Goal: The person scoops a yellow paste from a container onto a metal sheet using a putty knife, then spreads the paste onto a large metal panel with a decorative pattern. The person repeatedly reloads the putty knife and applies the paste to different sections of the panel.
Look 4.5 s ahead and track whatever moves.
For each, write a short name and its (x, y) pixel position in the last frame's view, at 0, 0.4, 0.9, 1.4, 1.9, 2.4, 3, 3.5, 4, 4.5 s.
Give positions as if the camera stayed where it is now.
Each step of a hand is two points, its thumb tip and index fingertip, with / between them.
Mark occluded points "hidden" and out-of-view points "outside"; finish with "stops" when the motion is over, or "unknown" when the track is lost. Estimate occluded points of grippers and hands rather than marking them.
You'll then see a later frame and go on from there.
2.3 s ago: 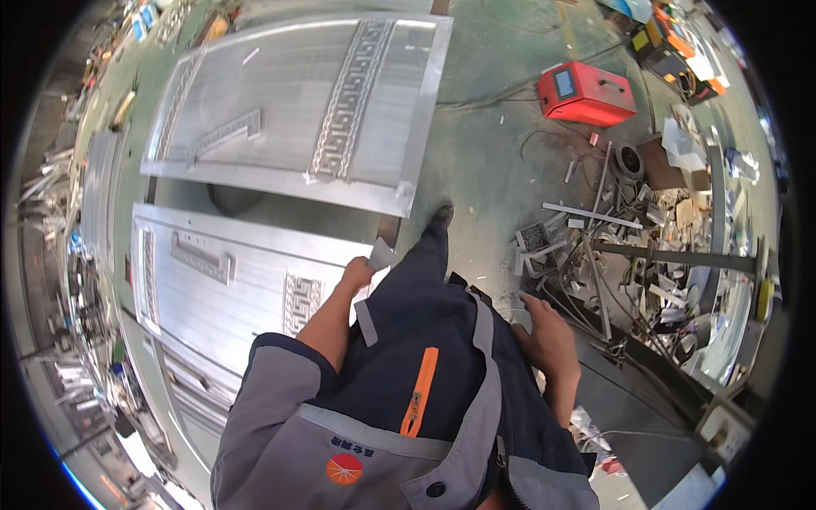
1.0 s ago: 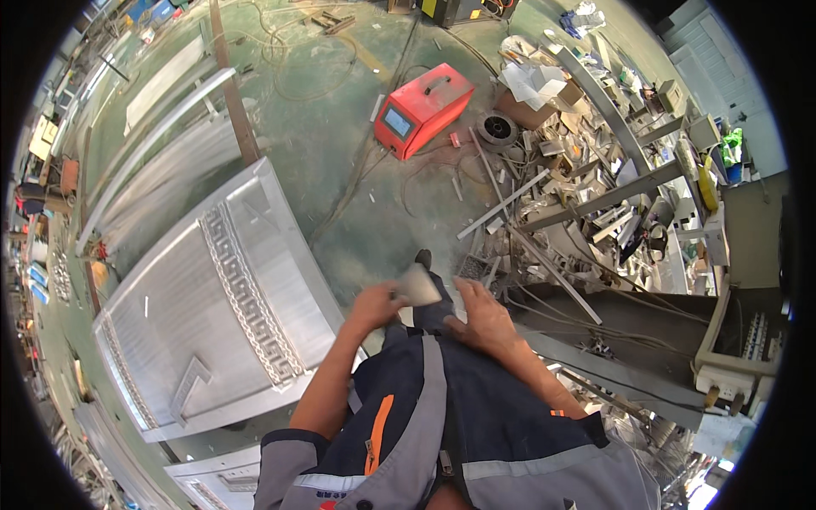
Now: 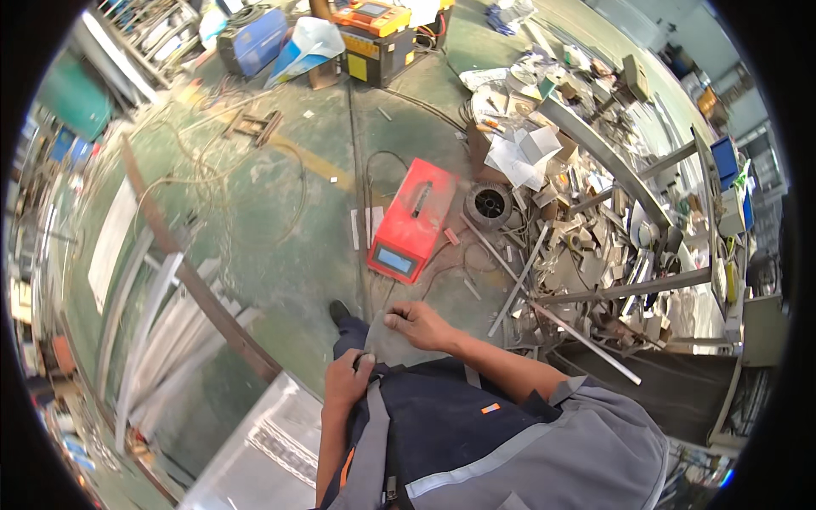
wooden-handled putty knife: (374, 339) (302, 247) (285, 146) (354, 82) (425, 82) (477, 104) (506, 110) (504, 106) (488, 99) (505, 83)
round metal can lid: hidden (518, 85) (518, 85) (518, 85) (518, 85) (518, 85) (517, 91) (518, 90) (531, 76) (531, 71)
left hand: (376, 359)/(367, 359) (288, 256)/(279, 259) (271, 151)/(260, 156) (335, 84)/(329, 85) (417, 44)/(424, 46) (492, 82)/(508, 81) (493, 94)/(523, 100) (498, 90)/(524, 99) (528, 71)/(532, 94) (533, 66)/(529, 87)
right hand: (390, 323)/(393, 324) (319, 229)/(327, 228) (312, 134)/(316, 137) (337, 86)/(341, 80) (416, 82)/(422, 81) (471, 96)/(469, 101) (503, 101)/(502, 107) (504, 98)/(498, 102) (498, 99)/(488, 104) (511, 81)/(507, 89)

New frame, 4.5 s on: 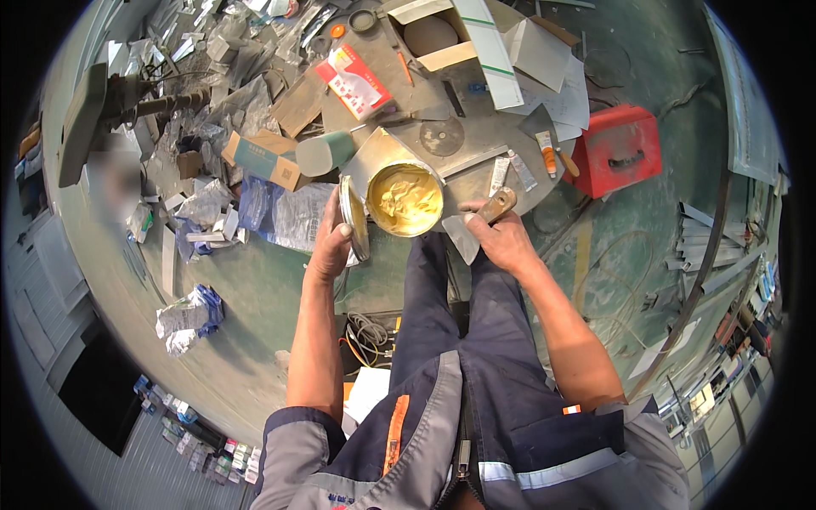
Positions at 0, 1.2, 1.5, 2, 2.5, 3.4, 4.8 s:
wooden-handled putty knife: (478, 222) (430, 198) (437, 179) (428, 165) (444, 167) (489, 172) (433, 170)
round metal can lid: (353, 219) (379, 224) (385, 222) (390, 222) (392, 222) (351, 231) (381, 222)
left hand: (346, 228)/(347, 185) (430, 243)/(373, 204) (436, 244)/(379, 201) (441, 239)/(384, 200) (441, 245)/(384, 202) (402, 249)/(355, 207) (427, 245)/(379, 203)
right hand: (466, 219)/(466, 208) (431, 198)/(429, 172) (424, 182)/(427, 163) (420, 175)/(417, 164) (435, 177)/(435, 169) (488, 159)/(477, 163) (432, 179)/(432, 167)

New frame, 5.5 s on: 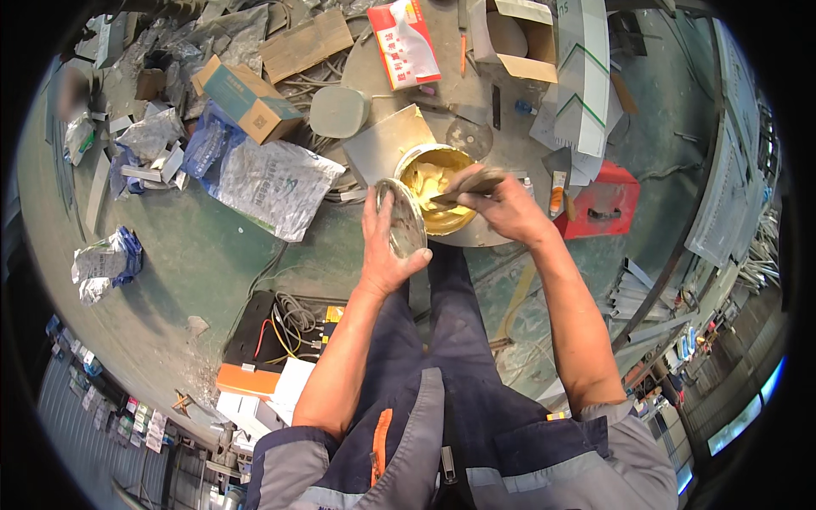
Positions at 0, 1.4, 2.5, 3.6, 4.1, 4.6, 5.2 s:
wooden-handled putty knife: (467, 189) (553, 236) (571, 249) (564, 235) (554, 227) (533, 230) (496, 295)
round metal can lid: (402, 219) (446, 186) (514, 143) stops
can of yellow paste: (435, 189) (435, 189) (500, 146) (519, 149) stops
folded metal mixing sheet: (386, 142) (386, 142) (386, 142) (419, 184) (415, 192) (415, 223) (428, 280)
left hand: (434, 255)/(388, 191) (455, 227)/(449, 155) (459, 111)/(452, 106) (421, 224)/(420, 220) (412, 213)/(404, 208) (390, 223)/(391, 204) (394, 249)/(414, 222)
right hand: (459, 200)/(456, 190) (584, 231)/(567, 216) (601, 253)/(588, 241) (597, 235)/(574, 208) (582, 228)/(563, 203) (550, 260)/(544, 232) (515, 337)/(520, 338)

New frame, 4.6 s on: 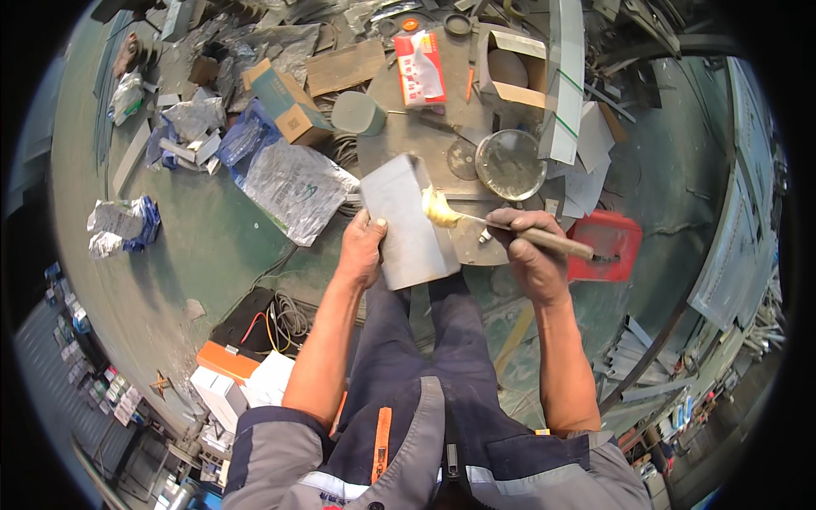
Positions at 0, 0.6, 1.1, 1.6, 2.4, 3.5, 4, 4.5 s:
wooden-handled putty knife: (510, 229) (463, 275) (551, 246) (523, 191) (509, 177) hidden hidden hidden
folded metal mixing sheet: (408, 222) (404, 256) (372, 222) (398, 250) (399, 244) (497, 228) (539, 297) (517, 319)
orange and white hardener tube: (551, 217) (551, 217) (551, 217) (551, 217) (551, 217) (606, 335) (607, 323) (593, 355)
left hand: (386, 217)/(390, 203) (377, 220)/(402, 207) (336, 211)/(346, 188) (370, 239)/(376, 223) (381, 228)/(369, 191) (503, 140)/(502, 183) (599, 251)/(540, 262) (567, 265)/(527, 286)
right hand: (518, 247)/(515, 223) (473, 307)/(475, 303) (544, 257)/(545, 243) (541, 185)/(532, 185) (511, 231)/(517, 226) (633, 345)/(631, 302) (656, 386)/(652, 358) (626, 430)/(637, 412)

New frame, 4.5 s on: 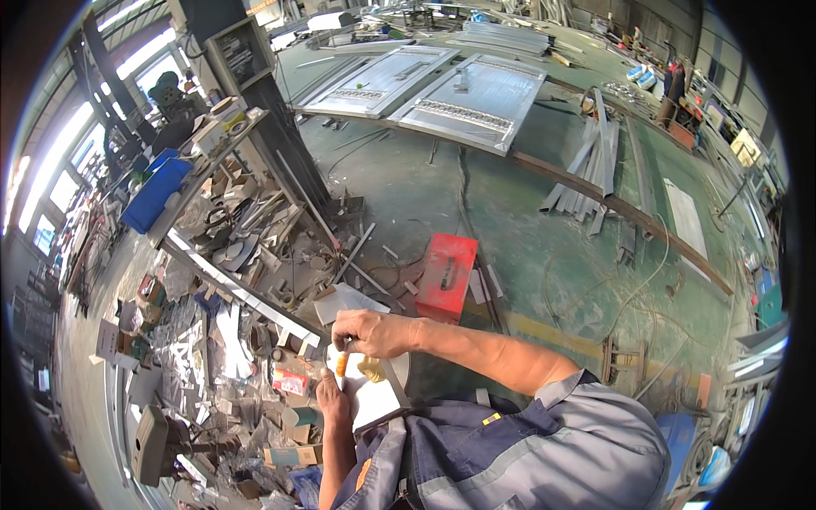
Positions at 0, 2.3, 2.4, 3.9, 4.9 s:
orange and white hardener tube: (342, 363) (409, 346) (409, 346) (424, 357) (405, 371)
left hand: (320, 369)/(344, 381) (315, 397)/(340, 410) (316, 396)/(341, 410) (320, 389)/(348, 404) (327, 392)/(356, 407)
right hand: (346, 353)/(344, 345) (390, 331)/(391, 351) (389, 333)/(391, 352) (407, 353)/(417, 358) (404, 380)/(412, 370)

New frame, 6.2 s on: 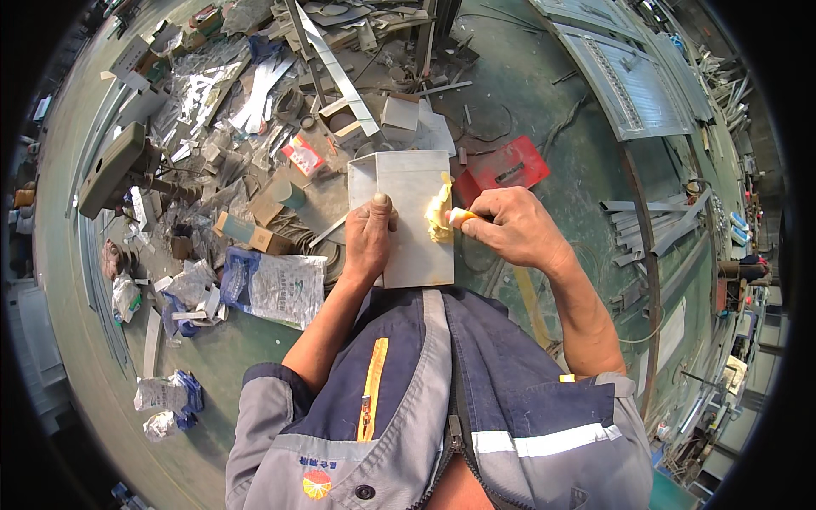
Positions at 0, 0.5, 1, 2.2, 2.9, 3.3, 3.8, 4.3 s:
orange and white hardener tube: (469, 221) (470, 221) (472, 220) (431, 183) (413, 187) (421, 190) (425, 197) (429, 202)
small tube cap: hidden hidden hidden hidden (463, 156) (446, 158) (438, 162) (445, 174)
left hand: (380, 191)/(391, 227) (383, 194)/(395, 226) (376, 189)/(390, 224) (398, 202)/(404, 208) (410, 220)/(408, 224) (413, 224)/(409, 226) (418, 230)/(412, 231) (418, 232)/(412, 232)
right hand: (467, 223)/(482, 224) (467, 221)/(483, 223) (465, 220)/(482, 222) (425, 176)/(434, 174) (469, 143)/(453, 146) (453, 160)/(443, 153) (443, 165)/(432, 156) (432, 161)/(455, 172)

